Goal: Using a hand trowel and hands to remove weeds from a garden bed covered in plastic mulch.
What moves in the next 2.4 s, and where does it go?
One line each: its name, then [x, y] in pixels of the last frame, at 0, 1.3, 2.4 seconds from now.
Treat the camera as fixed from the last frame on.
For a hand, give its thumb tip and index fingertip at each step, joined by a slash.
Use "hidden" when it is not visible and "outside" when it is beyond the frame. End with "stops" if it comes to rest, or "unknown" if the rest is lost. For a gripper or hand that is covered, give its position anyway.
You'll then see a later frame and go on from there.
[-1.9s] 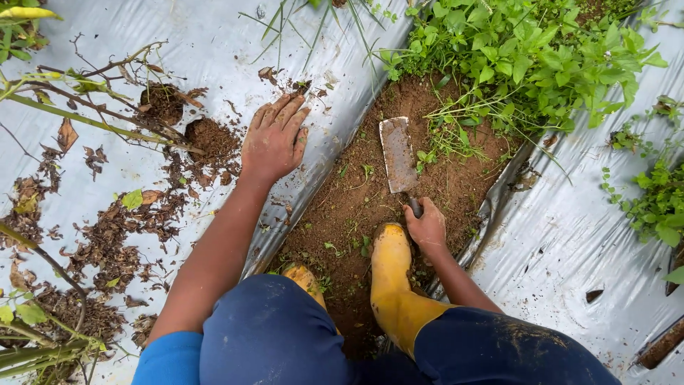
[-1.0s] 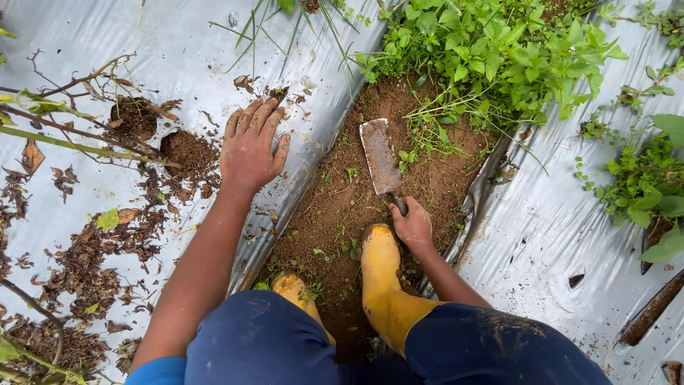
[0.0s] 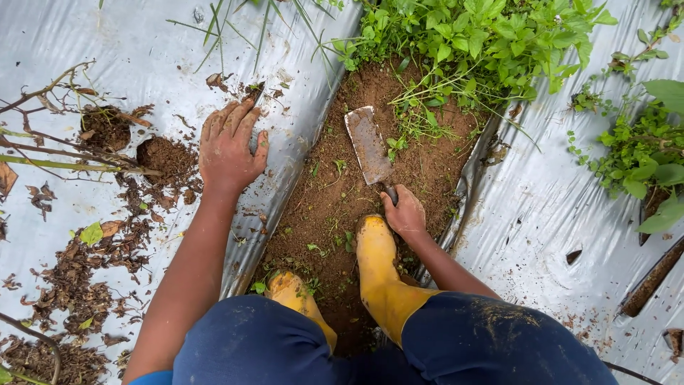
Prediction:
flat-bladed hand trowel with wooden handle: [375, 168] [368, 99] [349, 115]
right hand: [383, 194]/[391, 198] [375, 114]/[369, 131] [359, 132]/[351, 147]

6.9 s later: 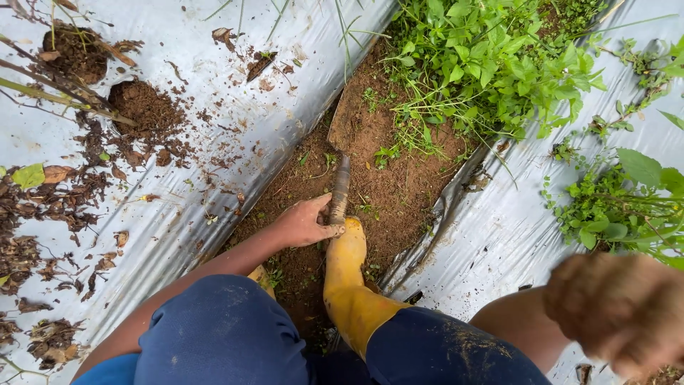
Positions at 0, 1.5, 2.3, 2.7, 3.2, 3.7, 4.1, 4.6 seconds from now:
flat-bladed hand trowel with wooden handle: [343, 141] [376, 111] [371, 103] [376, 108] [379, 109] [378, 110] [378, 123] [374, 147]
left hand: [342, 232]/[343, 201] [300, 99]/[298, 43] [298, 90]/[297, 47] [296, 90]/[297, 48] [297, 89]/[297, 48] [300, 87]/[297, 49] stops
right hand: [643, 369]/[625, 370] [381, 140]/[374, 145] [367, 130]/[376, 130] [373, 136]/[381, 138] [379, 139]/[386, 139] [374, 140]/[384, 137] [379, 153]/[389, 147] [380, 180]/[387, 172]

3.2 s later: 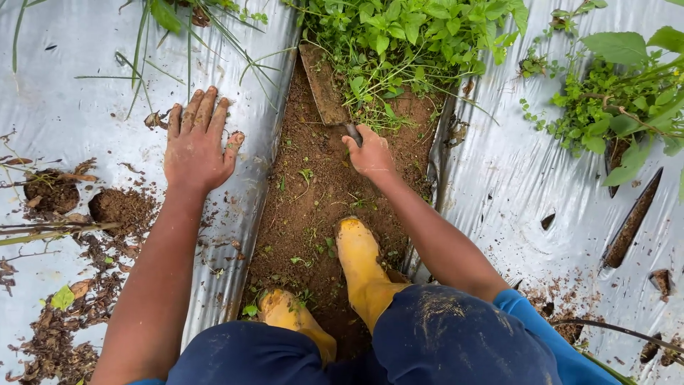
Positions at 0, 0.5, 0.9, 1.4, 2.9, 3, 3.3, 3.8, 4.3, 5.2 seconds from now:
flat-bladed hand trowel with wooden handle: [333, 110] [333, 112] [337, 124] [343, 148] [407, 143] [413, 138] [399, 91] [390, 136] [382, 140] [383, 147]
bunch of thin green weeds: [375, 94] [375, 94] [375, 94] [375, 94] [375, 94] [375, 94] [366, 98] [347, 141] [348, 149] [352, 159]
right hand: [345, 138]/[354, 134] [340, 141]/[351, 133] [349, 152]/[359, 140] [360, 175]/[367, 164] [396, 177]/[407, 161] [401, 174]/[417, 157] [399, 137]/[407, 113] [401, 184]/[404, 160] [392, 184]/[394, 160] [399, 191]/[398, 167]

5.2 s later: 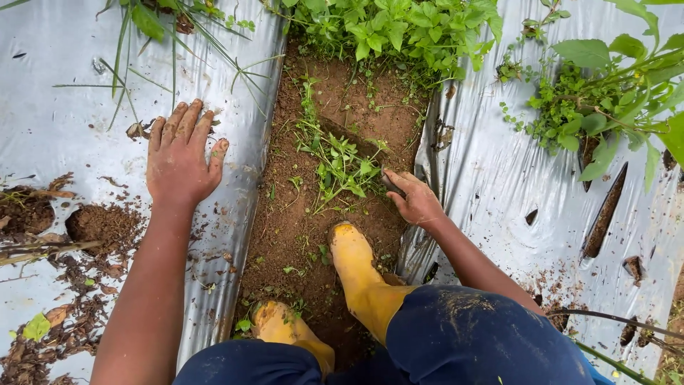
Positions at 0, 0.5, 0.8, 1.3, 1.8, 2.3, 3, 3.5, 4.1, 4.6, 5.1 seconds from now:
flat-bladed hand trowel with wooden handle: [370, 153] [343, 121] [351, 180] [352, 187] [345, 187] [347, 163] [365, 166] [382, 167] [379, 175] [372, 188] [380, 180]
bunch of thin green weeds: [340, 166] [330, 161] [328, 196] [324, 200] [319, 195] [322, 200] stops
left hand: [227, 140]/[210, 114] [225, 140]/[210, 115] [223, 137]/[209, 114] [221, 137]/[209, 114] [221, 134]/[210, 112] [218, 133]/[208, 111] [216, 135]/[207, 112] [216, 135]/[207, 112] [213, 137]/[200, 115] [209, 138]/[184, 108] [203, 144]/[182, 109]
right hand: [388, 195]/[385, 173] [361, 165]/[358, 141] [369, 219]/[367, 195] [367, 220]/[364, 198] [361, 204]/[361, 183] [363, 201]/[365, 179] [370, 199]/[377, 184] [378, 200]/[389, 186] [387, 203]/[393, 191] [377, 222]/[383, 205] [382, 212]/[387, 195]

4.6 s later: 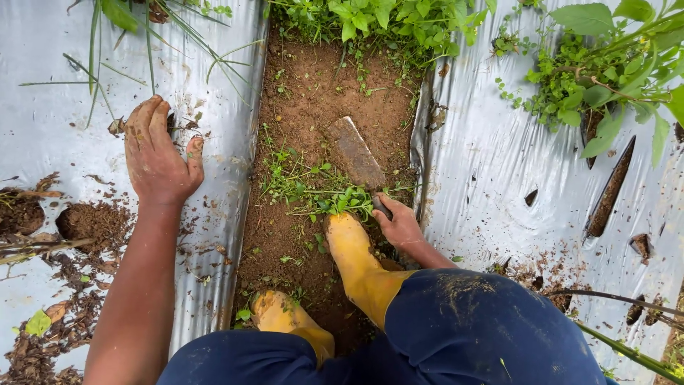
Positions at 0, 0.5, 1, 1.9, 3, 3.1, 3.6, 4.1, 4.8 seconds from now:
flat-bladed hand trowel with wooden handle: [369, 176] [376, 168] [365, 141] [398, 151] [392, 151] [392, 152] [402, 163] [420, 134] [418, 132]
left hand: [193, 134]/[165, 104] [190, 140]/[164, 106] [183, 137]/[168, 112] [184, 134]/[171, 114] stops
right hand: [375, 211]/[380, 193] [379, 201]/[384, 183] [368, 171]/[372, 155] [396, 173]/[403, 165] [389, 175]/[397, 165] [389, 175]/[398, 167] [391, 199]/[401, 185] [404, 163]/[415, 150] [395, 154]/[394, 154]

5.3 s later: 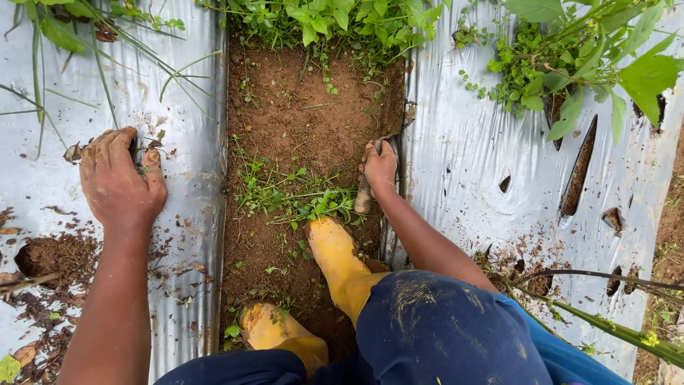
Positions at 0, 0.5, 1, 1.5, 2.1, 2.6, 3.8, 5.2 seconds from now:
flat-bladed hand trowel with wooden handle: [391, 125] [380, 126] [361, 138] [370, 124] [369, 109] [369, 113] [373, 119] [392, 121]
left hand: [146, 153]/[132, 134] [147, 153]/[131, 133] [145, 151]/[130, 132] [145, 153]/[130, 133] [146, 155]/[130, 136] [149, 155]/[131, 134] [149, 156]/[130, 135] [185, 171]/[181, 154]
right hand: [370, 145]/[368, 146] [365, 143]/[360, 145] [368, 149]/[351, 155] [375, 130]/[361, 142] [374, 115]/[359, 126] [373, 119]/[359, 133] [377, 127]/[361, 139] [373, 141]/[370, 146]

